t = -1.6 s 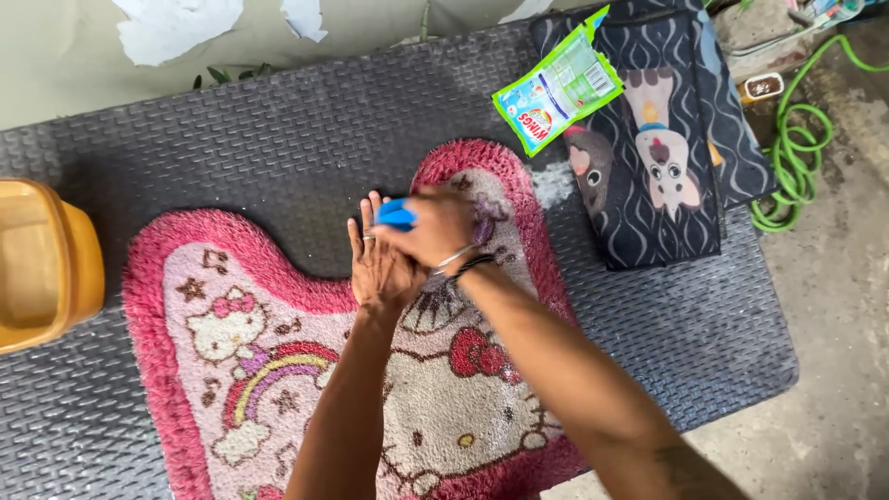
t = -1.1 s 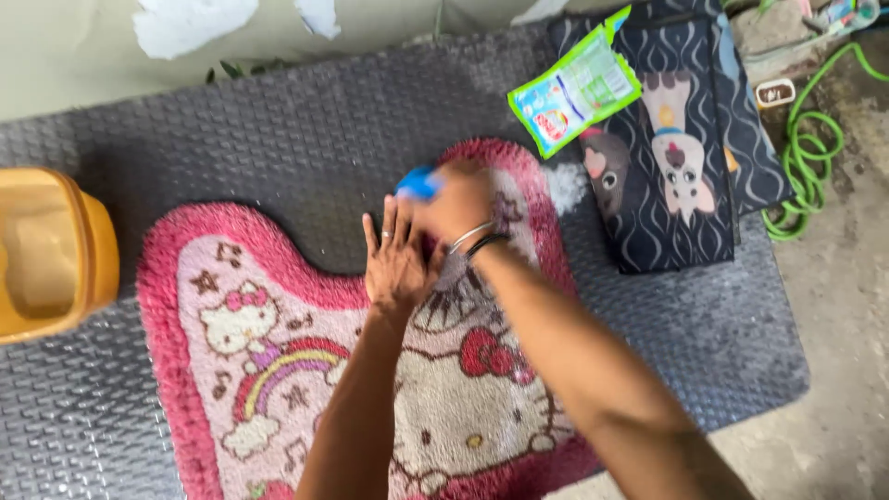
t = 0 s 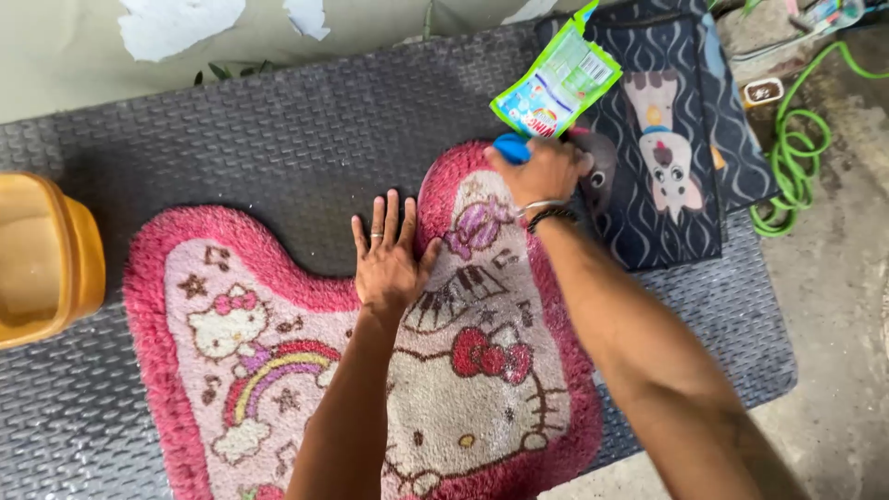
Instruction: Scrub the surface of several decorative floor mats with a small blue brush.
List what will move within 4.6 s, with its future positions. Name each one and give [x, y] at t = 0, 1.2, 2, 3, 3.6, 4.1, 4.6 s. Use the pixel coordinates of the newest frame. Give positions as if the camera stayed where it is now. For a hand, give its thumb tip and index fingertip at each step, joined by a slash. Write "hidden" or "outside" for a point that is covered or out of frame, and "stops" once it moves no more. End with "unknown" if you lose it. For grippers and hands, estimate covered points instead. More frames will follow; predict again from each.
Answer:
small blue scrub brush: [521, 150] [479, 194] [514, 177] [429, 167] [478, 178] [419, 225] [456, 216]
left hand: [441, 238]/[410, 196] [443, 242]/[403, 196] [448, 246]/[402, 194] [444, 238]/[422, 204] [444, 242]/[416, 195] [438, 261]/[411, 209] [441, 262]/[401, 205]
right hand: [478, 157]/[517, 157] [439, 218]/[463, 210] [459, 197]/[490, 190] [406, 181]/[438, 167] [440, 195]/[465, 187] [395, 226]/[424, 219] [422, 218]/[449, 217]

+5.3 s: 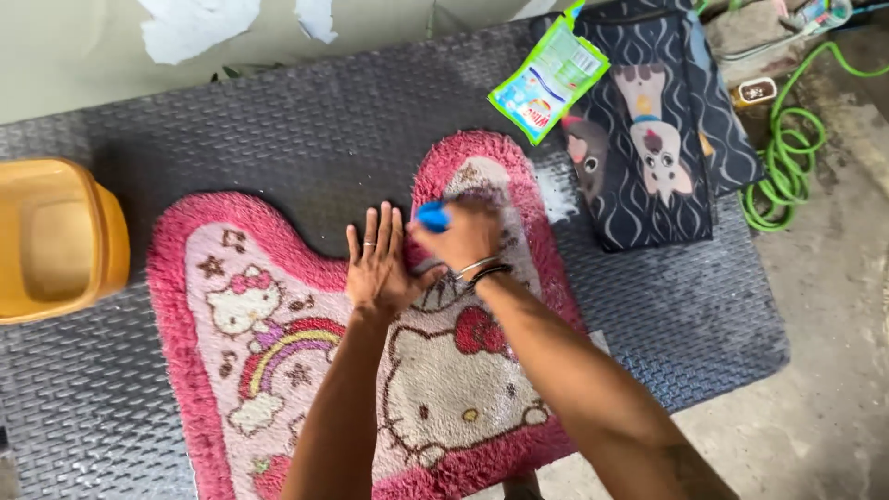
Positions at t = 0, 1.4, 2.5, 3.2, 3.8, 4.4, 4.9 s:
small blue scrub brush: [440, 218] [402, 226] [530, 184] [520, 189] [414, 199] [399, 225] [495, 208]
left hand: [441, 267]/[391, 207] [422, 253]/[379, 205] [440, 255]/[376, 202] [434, 257]/[374, 206] [427, 260]/[390, 240] [415, 261]/[389, 222] [437, 259]/[393, 233]
right hand: [408, 220]/[439, 219] [382, 235]/[409, 223] [469, 207]/[498, 193] [473, 208]/[500, 193] [389, 205]/[422, 193] [377, 239]/[413, 229] [465, 213]/[498, 210]

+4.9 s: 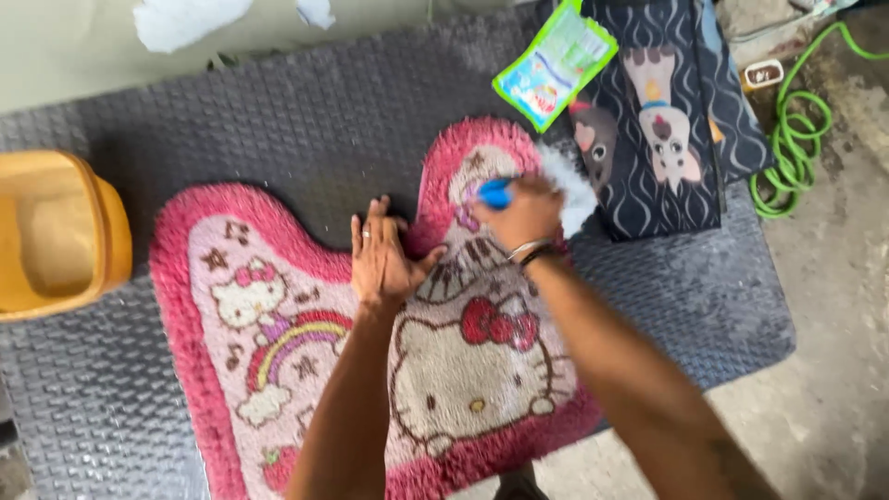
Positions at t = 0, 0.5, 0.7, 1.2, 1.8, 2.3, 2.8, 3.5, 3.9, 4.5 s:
small blue scrub brush: [503, 194] [508, 187] [524, 177] [506, 196] [415, 227] [459, 208] [532, 182] [530, 192] [399, 243] [463, 218]
left hand: [444, 245]/[399, 219] [437, 251]/[391, 236] [445, 256]/[402, 222] [439, 262]/[398, 224] [402, 259]/[376, 207] [427, 258]/[387, 209] [429, 257]/[389, 227] [393, 240]/[390, 216] [399, 241]/[372, 207] [395, 234]/[377, 202]
right hand: [473, 198]/[507, 196] [466, 209]/[486, 199] [495, 184]/[525, 178] [461, 216]/[479, 205] [403, 241]/[424, 225] [437, 206]/[459, 204] [499, 191]/[528, 192] [489, 199]/[517, 201] [393, 244]/[404, 237] [430, 230]/[467, 218]

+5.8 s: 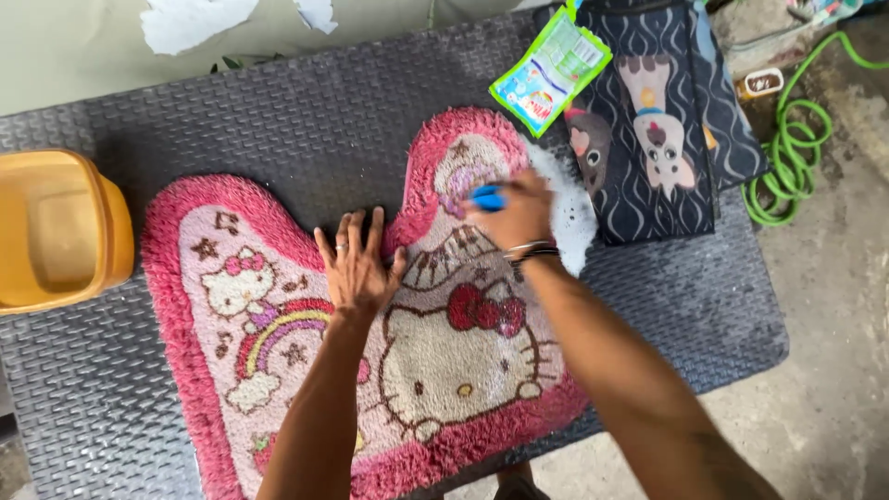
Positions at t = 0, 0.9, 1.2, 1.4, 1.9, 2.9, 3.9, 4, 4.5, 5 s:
small blue scrub brush: [496, 199] [514, 185] [405, 228] [506, 197] [400, 232] [530, 171] [430, 234] [400, 242] [490, 211] [509, 203]
left hand: [404, 249]/[377, 210] [434, 255]/[375, 201] [408, 260]/[368, 203] [434, 266]/[374, 206] [404, 267]/[362, 208] [411, 250]/[357, 208] [373, 246]/[372, 226] [378, 249]/[375, 225] [370, 249]/[376, 228] [367, 252]/[364, 224]
right hand: [457, 220]/[472, 209] [482, 192]/[516, 188] [385, 242]/[414, 232] [468, 217]/[482, 209] [384, 239]/[415, 230] [486, 177]/[513, 172] [404, 239]/[427, 237] [385, 249]/[408, 244] [464, 212]/[494, 208] [464, 222]/[481, 213]

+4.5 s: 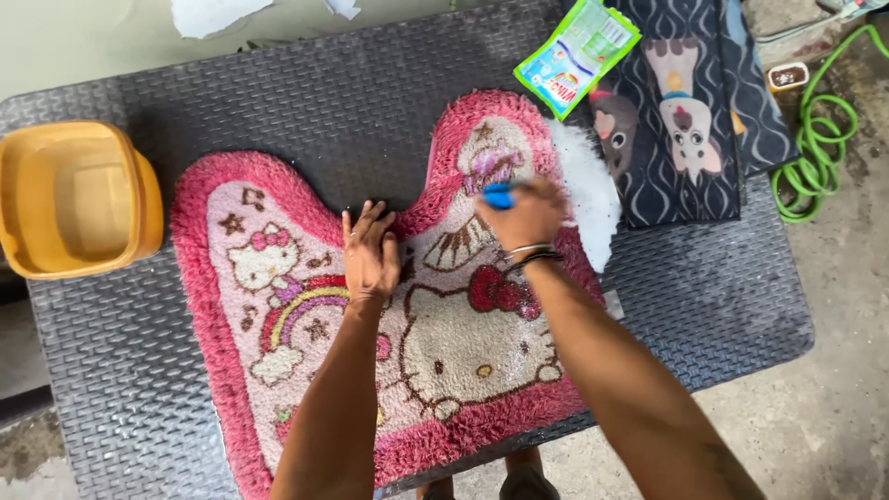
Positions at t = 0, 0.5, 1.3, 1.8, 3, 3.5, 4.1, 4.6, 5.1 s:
small blue scrub brush: [506, 197] [526, 189] [563, 192] [434, 239] [474, 201] [553, 206] [378, 186] [379, 181] [525, 215]
left hand: [386, 232]/[392, 212] [383, 235]/[380, 208] [381, 244]/[377, 210] [373, 248]/[373, 208] [372, 239]/[374, 211] [382, 240]/[374, 210] [370, 231]/[334, 197] [373, 234]/[348, 197] [454, 271]/[438, 235]
right hand: [479, 198]/[509, 194] [480, 207]/[497, 199] [519, 200]/[547, 193] [404, 254]/[434, 244] [446, 210]/[464, 204] [506, 212]/[534, 213] [382, 186]/[388, 172] [384, 194]/[399, 182] [519, 221]/[528, 208]

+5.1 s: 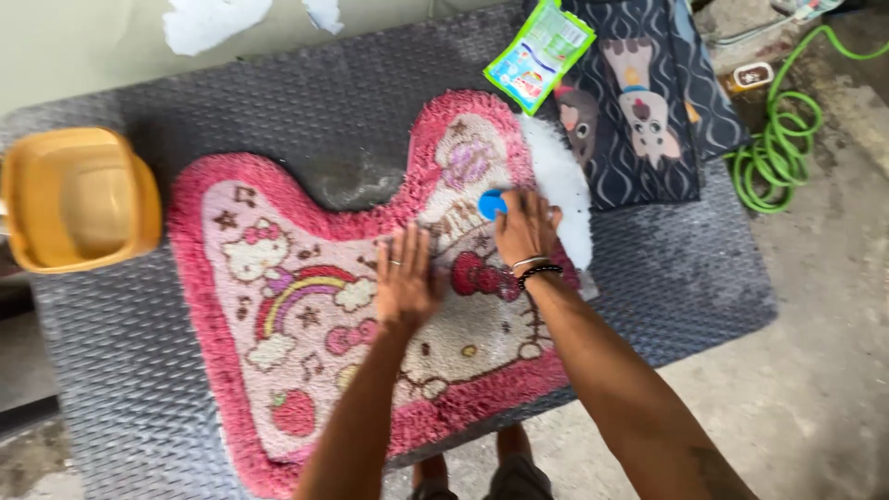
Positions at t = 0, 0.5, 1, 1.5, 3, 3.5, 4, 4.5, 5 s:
small blue scrub brush: [500, 206] [468, 223] [513, 208] [437, 238] [515, 166] [411, 189] [413, 197] [515, 172] [425, 218]
left hand: [436, 261]/[420, 229] [434, 283]/[427, 243] [395, 266]/[375, 223] [443, 253]/[425, 213] [405, 249]/[363, 199] [403, 253]/[354, 199] [403, 253]/[359, 206] [357, 250]/[351, 210] [349, 246]/[350, 223]
right hand: [495, 211]/[503, 198] [482, 237]/[474, 213] [529, 205]/[539, 202] [440, 240]/[440, 224] [475, 173]/[497, 171] [390, 205]/[415, 193] [394, 202]/[412, 197] [482, 180]/[512, 178] [405, 241]/[425, 232]

